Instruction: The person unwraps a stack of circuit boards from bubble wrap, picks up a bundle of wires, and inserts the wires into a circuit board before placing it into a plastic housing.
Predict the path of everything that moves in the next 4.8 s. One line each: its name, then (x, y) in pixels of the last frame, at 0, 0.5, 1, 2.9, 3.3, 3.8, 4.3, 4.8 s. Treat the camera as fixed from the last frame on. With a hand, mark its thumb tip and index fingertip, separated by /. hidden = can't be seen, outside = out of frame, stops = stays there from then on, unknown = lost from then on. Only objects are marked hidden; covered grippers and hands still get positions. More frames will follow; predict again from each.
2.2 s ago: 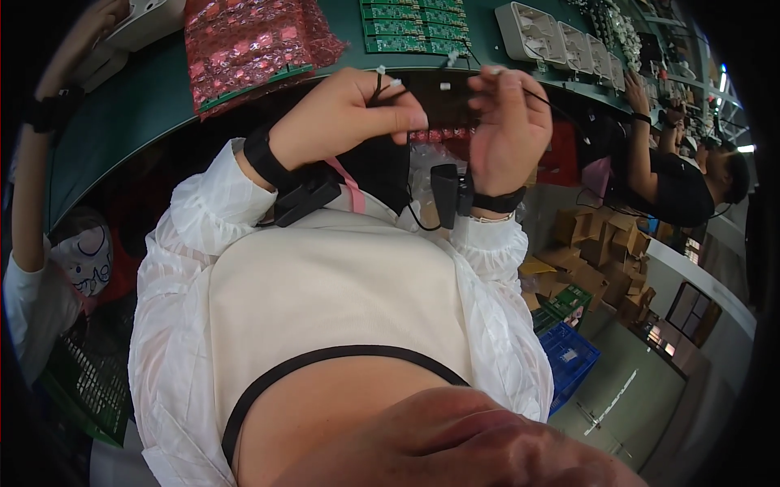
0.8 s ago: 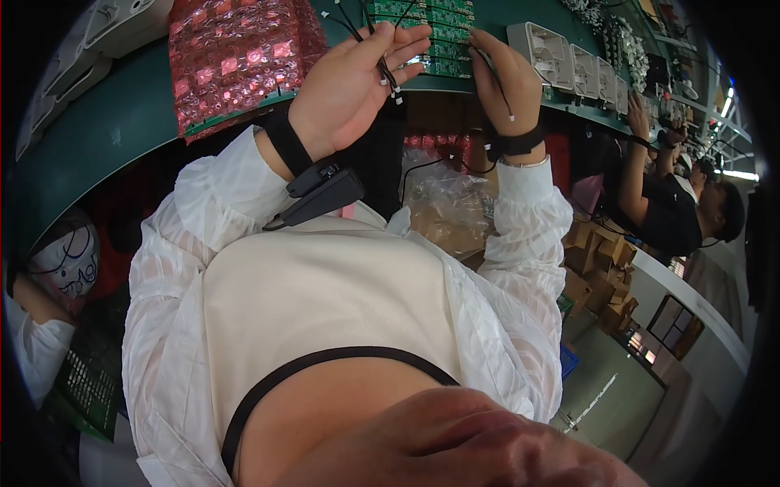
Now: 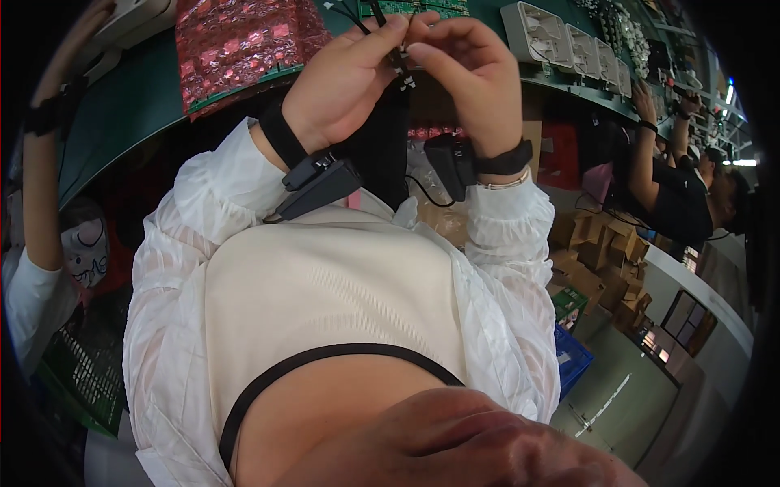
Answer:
bundle of black wires: (388, 34) (372, 43) (364, 44) (393, 42) (359, 41) (349, 11) (364, 10) (374, 12)
black wire with white connectors: hidden (519, 78) (515, 28) hidden hidden hidden hidden hidden
black wire with white connectors: hidden hidden hidden hidden (464, 47) (445, 34) (514, 76) (477, 65)
left hand: (394, 15)/(429, 26) (384, 25)/(419, 27) (371, 20)/(405, 23) (401, 33)/(424, 36) (393, 44)/(401, 33) (385, 22)/(397, 14) (385, 9)/(404, 16) (407, 18)/(419, 13)
right hand: (428, 52)/(430, 29) (491, 84)/(487, 65) (477, 10)/(475, 6) (440, 72)/(441, 57) (483, 67)/(479, 52) (478, 73)/(475, 60) (503, 82)/(508, 67) (508, 99)/(510, 73)

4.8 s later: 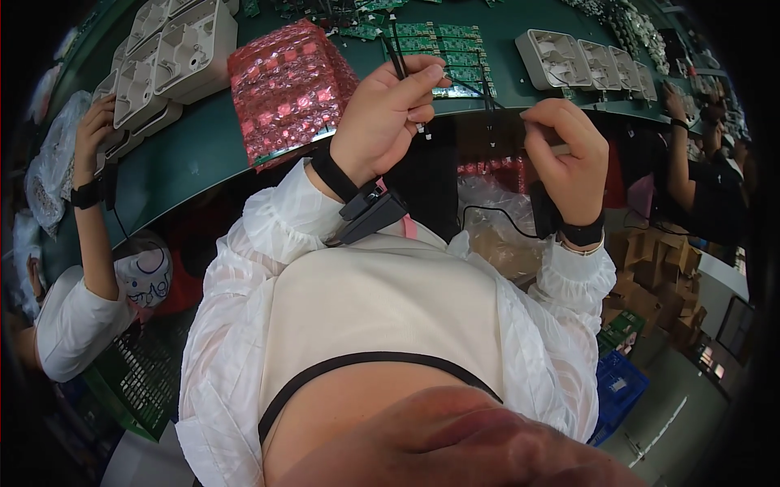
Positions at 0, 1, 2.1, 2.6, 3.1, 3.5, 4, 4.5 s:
bundle of black wires: (401, 67) (408, 68) (403, 73) (407, 77) (407, 81) (418, 74) (419, 74) (412, 91)
black wire with white connectors: (500, 105) (530, 68) (512, 63) hidden hidden hidden hidden hidden
black wire with white connectors: hidden hidden hidden hidden hidden hidden (529, 15) (482, 11)
left hand: (430, 69)/(441, 62) (422, 69)/(451, 73) (408, 66)/(437, 66) (406, 61)/(436, 61) (398, 58)/(442, 55) (426, 78)/(452, 84) (425, 92)/(448, 107) (415, 75)/(451, 80)
right hand: (534, 133)/(530, 107) (501, 45)/(500, 38) (496, 44)/(484, 33) (500, 46)/(473, 28) (443, 117)/(439, 100) (449, 132)/(447, 114) (521, 30)/(518, 23) (452, 33)/(452, 28)

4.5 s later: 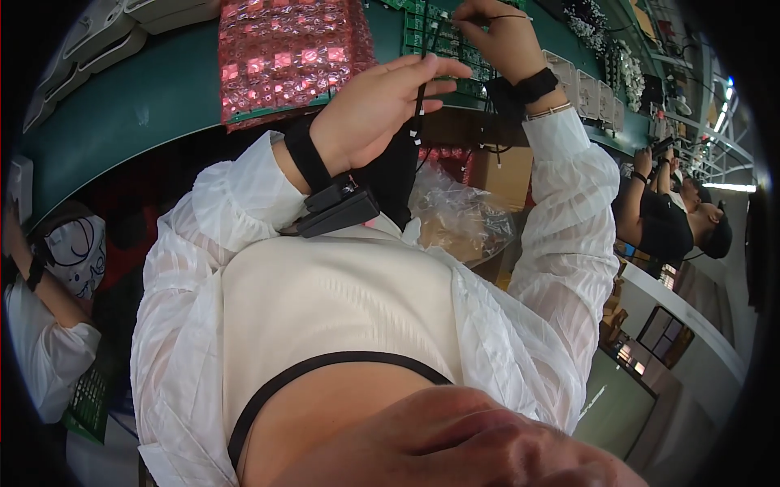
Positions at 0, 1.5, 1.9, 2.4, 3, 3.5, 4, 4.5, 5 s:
bundle of black wires: (424, 73) (408, 73) (426, 78) (414, 73) (415, 74) (410, 71) (409, 72) (420, 71) (432, 76)
black wire with white connectors: hidden hidden hidden (520, 48) (495, 47) (455, 51) hidden hidden hidden
left hand: (435, 59)/(467, 74) (404, 39)/(442, 45) (430, 79)/(447, 82) (426, 69)/(453, 84) (420, 57)/(451, 67) (414, 53)/(446, 62) (403, 39)/(440, 45) (419, 43)/(447, 49) (435, 74)/(444, 75)
right hand: (463, 25)/(465, 21) (449, 78)/(452, 68) (450, 105)/(450, 90) (490, 43)/(486, 31) (459, 36)/(462, 32) (463, 53)/(446, 35) (467, 50)/(469, 40) (429, 119)/(428, 104) (445, 126)/(448, 116)

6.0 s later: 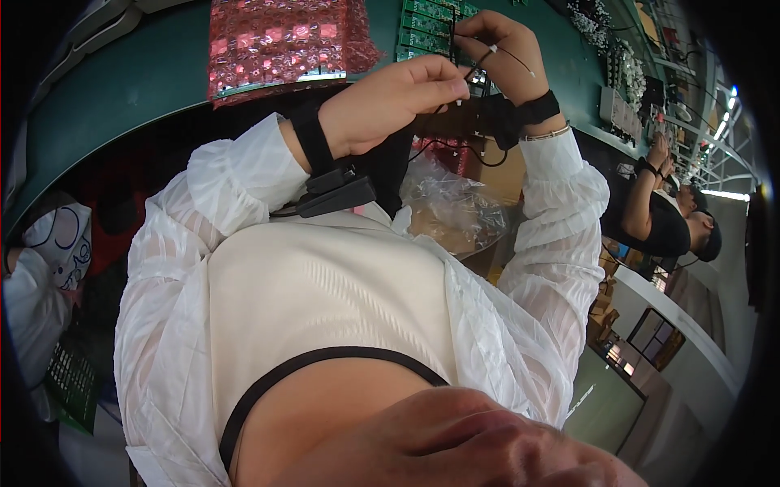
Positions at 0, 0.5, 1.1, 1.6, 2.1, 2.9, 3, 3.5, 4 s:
bundle of black wires: (467, 77) (438, 62) (432, 79) (455, 71) hidden hidden hidden hidden hidden
black wire with white connectors: (509, 55) (476, 72) hidden hidden hidden hidden hidden hidden hidden
black wire with white connectors: hidden hidden hidden hidden (514, 71) (487, 79) (478, 80) hidden hidden
left hand: (462, 90)/(463, 98) (434, 114)/(431, 99) (445, 63)/(448, 61) (461, 54)/(466, 52) (440, 54)/(459, 44) (441, 28)/(440, 24) (445, 28)/(445, 24) (451, 35)/(454, 26) (419, 55)/(435, 38)
right hand: (460, 40)/(466, 36) (460, 51)/(451, 31) (486, 55)/(489, 42) (442, 118)/(432, 101) (522, 75)/(522, 67) (452, 55)/(450, 45) (453, 55)/(449, 46) (462, 76)/(449, 51) (520, 39)/(523, 22)

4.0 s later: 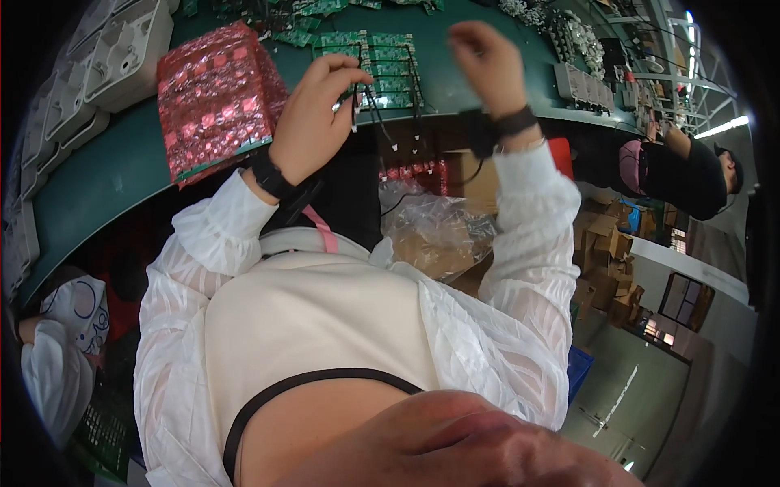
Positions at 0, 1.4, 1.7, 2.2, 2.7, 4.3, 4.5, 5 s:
black wire with white connectors: hidden hidden outside (478, 112) (415, 124) (392, 125) hidden hidden
left hand: (358, 97)/(367, 76) (369, 101)/(375, 91) (371, 95)/(376, 87) (375, 74)/(374, 68) (377, 71)/(369, 66) (374, 71)/(369, 72) stops
right hand: (457, 49)/(455, 31) outside (529, 0)/outside (431, 104)/(431, 98) (391, 102)/(389, 98) (391, 113)/(387, 106) (383, 128)/(375, 119) (435, 97)/(450, 80)

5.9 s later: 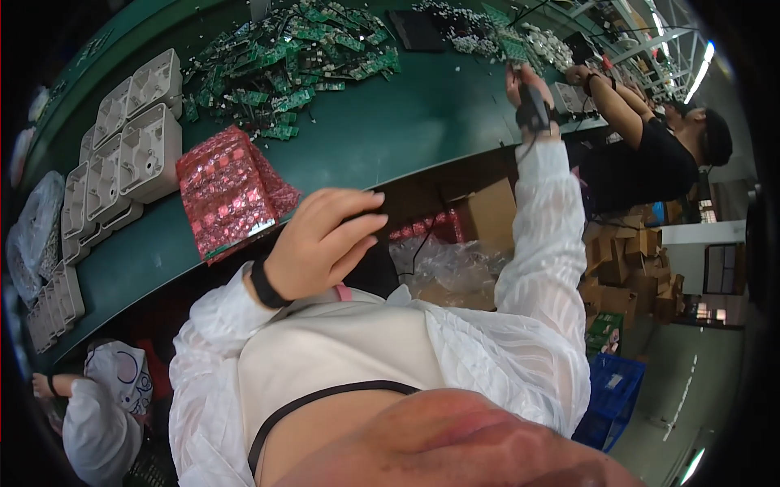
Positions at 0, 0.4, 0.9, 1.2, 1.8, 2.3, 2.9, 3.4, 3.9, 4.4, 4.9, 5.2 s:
circuit boards in pink bubble wrap: (232, 192) (232, 192) (235, 186) (236, 187) (317, 171) (444, 22) (424, 21) stops
white plastic housing: (149, 149) (149, 149) (149, 149) (149, 149) (149, 149) (156, 137) (185, 149) (243, 194) stops
small circuit board with wire: hidden hidden hidden hidden hidden hidden hidden hidden hidden (403, 146) (326, 178) (318, 190)
left hand: (364, 239)/(379, 217) (268, 242)/(269, 221) (225, 239)/(193, 208) (234, 244)/(205, 210) (245, 260)/(226, 217) (180, 170)/(160, 153) (199, 202)/(192, 198) (241, 249)/(238, 243) (243, 245)/(228, 222) (251, 237)/(192, 188) (250, 239)/(201, 189) (250, 239)/(202, 191)
right hand: (524, 64)/(514, 61) (507, 48)/(516, 45) (391, 130)/(380, 121) (274, 184)/(271, 175) (362, 144)/(339, 131) (468, 14)/(461, 15) (348, 78)/(353, 71) (360, 48)/(355, 52) (356, 34)/(345, 34) (332, 119)/(327, 116) (255, 204)/(258, 195) (253, 208)/(248, 201)

